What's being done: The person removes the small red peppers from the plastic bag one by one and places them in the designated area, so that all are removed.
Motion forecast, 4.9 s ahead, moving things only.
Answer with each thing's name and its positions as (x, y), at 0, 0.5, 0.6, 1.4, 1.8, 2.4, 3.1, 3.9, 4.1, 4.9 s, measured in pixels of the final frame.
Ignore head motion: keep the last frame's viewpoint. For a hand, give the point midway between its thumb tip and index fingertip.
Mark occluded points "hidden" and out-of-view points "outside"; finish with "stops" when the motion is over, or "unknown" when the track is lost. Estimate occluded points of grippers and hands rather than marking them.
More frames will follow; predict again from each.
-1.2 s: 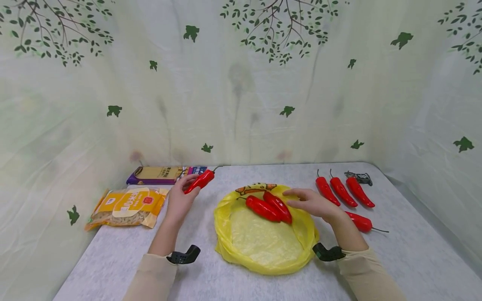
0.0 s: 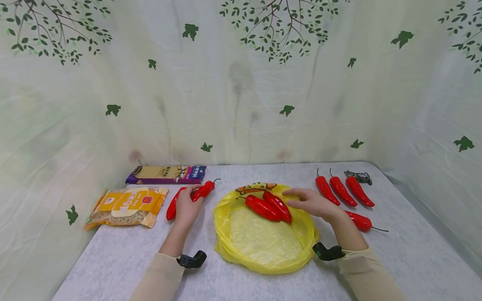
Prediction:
small red pepper: (202, 192) (202, 195) (202, 195) (200, 194) (201, 195) (205, 197) (199, 196) (197, 201) stops
left hand: (195, 190) (197, 191) (197, 192) (197, 194) (195, 192) (203, 195) (195, 191) (221, 183) (235, 187) (255, 201)

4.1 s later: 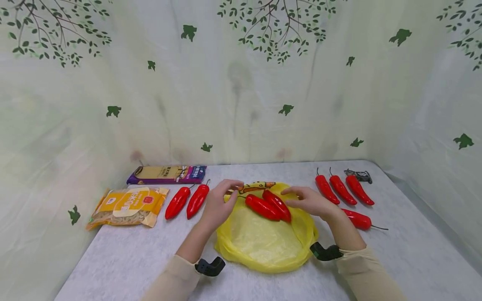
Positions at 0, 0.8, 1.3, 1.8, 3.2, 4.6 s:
small red pepper: (262, 207) (262, 207) (264, 210) (265, 213) (260, 197) (213, 179)
left hand: (234, 187) (255, 200) (256, 206) (257, 210) (252, 198) (206, 177)
right hand: (276, 200) (281, 199) (281, 199) (281, 198) (288, 196) (289, 197)

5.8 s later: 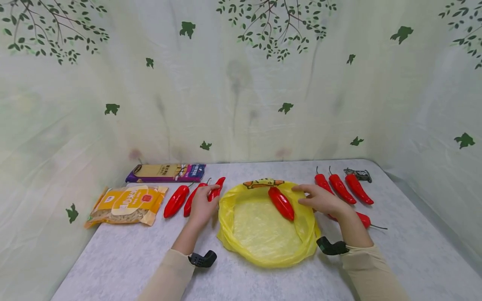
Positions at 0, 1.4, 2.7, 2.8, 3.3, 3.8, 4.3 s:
left hand: (214, 191) (209, 184) (250, 196) (253, 198) (270, 202) (276, 204) (275, 204)

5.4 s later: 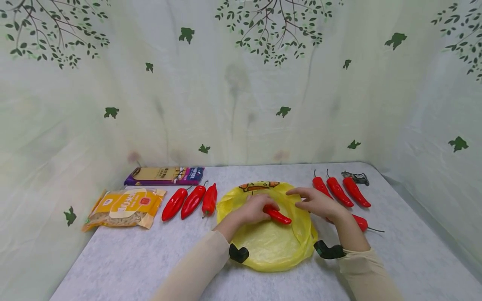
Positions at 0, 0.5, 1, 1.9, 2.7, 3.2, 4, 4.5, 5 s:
small red pepper: (276, 215) (275, 215) (271, 212) (253, 200) (237, 192) (216, 197) (186, 211) (174, 220) (176, 226)
left hand: (268, 214) (267, 216) (264, 213) (248, 201) (231, 191) (211, 195) (183, 209) (172, 218) (172, 224)

